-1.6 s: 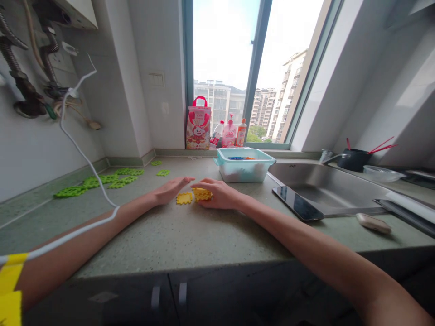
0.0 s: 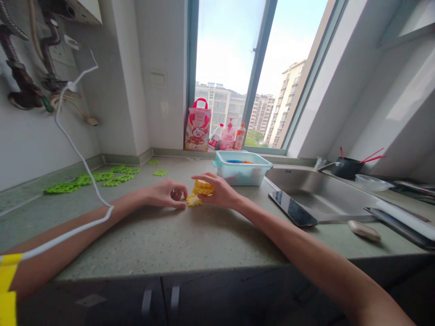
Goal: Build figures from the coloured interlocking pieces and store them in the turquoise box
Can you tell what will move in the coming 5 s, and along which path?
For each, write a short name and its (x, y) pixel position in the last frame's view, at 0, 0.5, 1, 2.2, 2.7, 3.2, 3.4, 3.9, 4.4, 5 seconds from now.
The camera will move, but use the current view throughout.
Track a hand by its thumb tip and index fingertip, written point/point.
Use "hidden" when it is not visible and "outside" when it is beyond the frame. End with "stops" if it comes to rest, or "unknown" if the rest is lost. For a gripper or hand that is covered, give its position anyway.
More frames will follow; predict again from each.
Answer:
stack of yellow interlocking pieces: (203, 187) (200, 195) (223, 151) (238, 160) stops
left hand: (185, 206)/(183, 201) (178, 199)/(181, 190) (173, 191)/(174, 187) (174, 190)/(174, 185) (174, 190)/(174, 185) (174, 189)/(174, 186) (174, 188)/(174, 185) (160, 179)/(161, 174) (131, 177)/(125, 170) (172, 189)/(174, 176)
right hand: (200, 196)/(192, 179) (199, 205)/(186, 187) (225, 160)/(212, 141) (303, 167)/(260, 145) unknown

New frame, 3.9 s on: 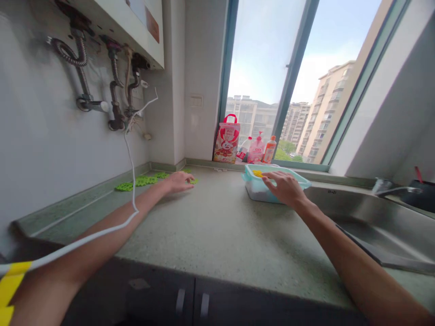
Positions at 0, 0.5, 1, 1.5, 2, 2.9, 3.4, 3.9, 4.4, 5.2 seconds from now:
green interlocking piece: hidden hidden (194, 201) (193, 224) stops
left hand: (193, 187)/(193, 182) (169, 182)/(164, 176) (202, 197)/(204, 185) unknown
right hand: (262, 177)/(259, 176) (239, 198)/(234, 196) (239, 204)/(233, 203) (239, 205)/(234, 204) (238, 208)/(234, 208) (226, 209)/(222, 196) (223, 203)/(222, 190) (234, 206)/(227, 191) (230, 212)/(227, 207) (234, 202)/(231, 198)

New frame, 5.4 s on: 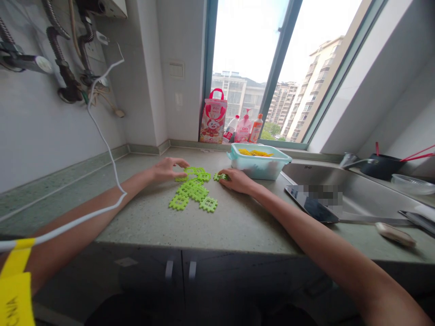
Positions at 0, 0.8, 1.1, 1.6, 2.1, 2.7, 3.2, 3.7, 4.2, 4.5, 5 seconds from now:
stack of green interlocking pieces: (220, 177) (220, 177) (219, 169) (209, 177) (213, 175) (205, 185) (209, 184) (208, 183) (210, 183) (210, 183) (215, 180)
small bunch of green interlocking pieces: (184, 176) (182, 174) (182, 172) (187, 180) (187, 183) (189, 181) (190, 182) (191, 179) (191, 181) (191, 182) (189, 179)
left hand: (188, 176)/(189, 168) (180, 180)/(183, 170) (181, 178)/(186, 167) (180, 183)/(192, 175) (184, 190)/(194, 180) (187, 187)/(196, 176) (191, 190)/(196, 179) (191, 185)/(198, 176) (193, 190)/(197, 180) (193, 190)/(198, 181) (190, 186)/(192, 178)
right hand: (220, 181)/(218, 176) (220, 182)/(218, 176) (217, 176)/(216, 169) (207, 180)/(204, 175) (212, 180)/(210, 173) (202, 192)/(202, 183) (209, 191)/(204, 182) (205, 189)/(204, 178) (210, 191)/(205, 179) (211, 190)/(206, 180) (217, 185)/(212, 177)

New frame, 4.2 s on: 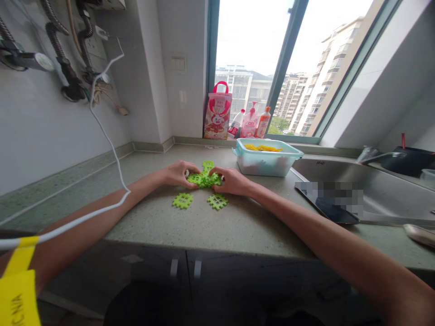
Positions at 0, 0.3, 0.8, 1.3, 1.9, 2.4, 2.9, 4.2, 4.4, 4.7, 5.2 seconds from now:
green interlocking piece: (217, 201) (217, 201) (217, 201) (217, 201) (210, 198) (222, 194) stops
green interlocking piece: (208, 166) (208, 166) (208, 166) (208, 166) (208, 166) (208, 166) (208, 166) hidden hidden hidden (199, 171)
stack of green interlocking pieces: (214, 180) (214, 180) (220, 177) (213, 188) (214, 193) (219, 178) (207, 178) (218, 172) (219, 172) (217, 172) (215, 173)
left hand: (197, 187)/(201, 177) (197, 188)/(202, 178) (194, 183)/(196, 175) (194, 177)/(195, 167) (197, 179)/(197, 170) (202, 188)/(206, 170) (206, 192)/(211, 158) (199, 176)/(209, 167) (203, 175)/(213, 170) (209, 183)/(210, 168) (199, 173)/(197, 167)
right hand: (214, 188)/(210, 176) (216, 187)/(210, 177) (222, 182)/(217, 174) (220, 194)/(210, 186) (219, 205)/(207, 192) (216, 187)/(210, 176) (208, 189)/(206, 176) (218, 180)/(216, 168) stops

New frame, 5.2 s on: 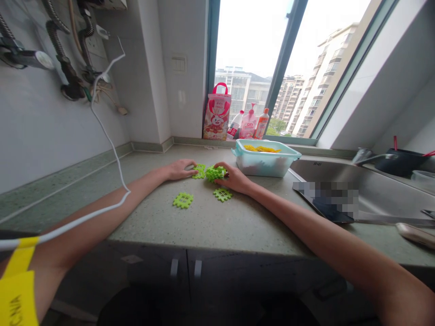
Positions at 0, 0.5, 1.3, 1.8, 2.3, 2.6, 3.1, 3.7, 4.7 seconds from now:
green interlocking piece: (222, 194) (222, 194) (222, 194) (222, 194) (213, 184) (220, 162) (217, 167) hidden hidden
green interlocking piece: (199, 171) (197, 171) (198, 173) (198, 173) (197, 170) (196, 170) (197, 160) (213, 165) hidden
left hand: (199, 173)/(197, 168) (193, 169)/(193, 168) (210, 166)/(209, 155) (194, 176)/(194, 168) (197, 175)/(196, 168) (197, 175)/(196, 168) (199, 164)/(197, 158) (214, 169)/(212, 162) (197, 159)/(202, 161)
right hand: (215, 181)/(215, 169) (216, 177)/(214, 168) (226, 160)/(220, 159) (220, 174)/(230, 178) (213, 193)/(204, 185) (221, 167)/(219, 160) (223, 163)/(221, 161) (229, 161)/(227, 163) (212, 182)/(203, 170)

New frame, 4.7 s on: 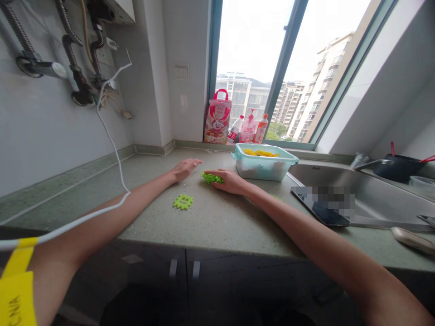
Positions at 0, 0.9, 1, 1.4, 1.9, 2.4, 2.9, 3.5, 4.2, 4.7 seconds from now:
stack of green interlocking pieces: (213, 178) (268, 140) (267, 144) (254, 152) stops
green interlocking piece: hidden (230, 184) (230, 184) (230, 184) (230, 184) (232, 186) (231, 186) (266, 138) hidden hidden
green interlocking piece: hidden (237, 190) (237, 190) (237, 190) (237, 190) (237, 192) (224, 187) (232, 194) stops
green interlocking piece: hidden (257, 191) (257, 191) (257, 191) (257, 191) (257, 191) (257, 191) (257, 191) (255, 185) (230, 189)
right hand: (212, 184)/(204, 172) (265, 144)/(266, 132) (264, 147)/(265, 137) (258, 152)/(259, 139) (228, 182)/(224, 171) (233, 191)/(235, 186) (231, 192)/(226, 188) (264, 142)/(266, 136) (255, 193)/(251, 183) (230, 199)/(225, 187)

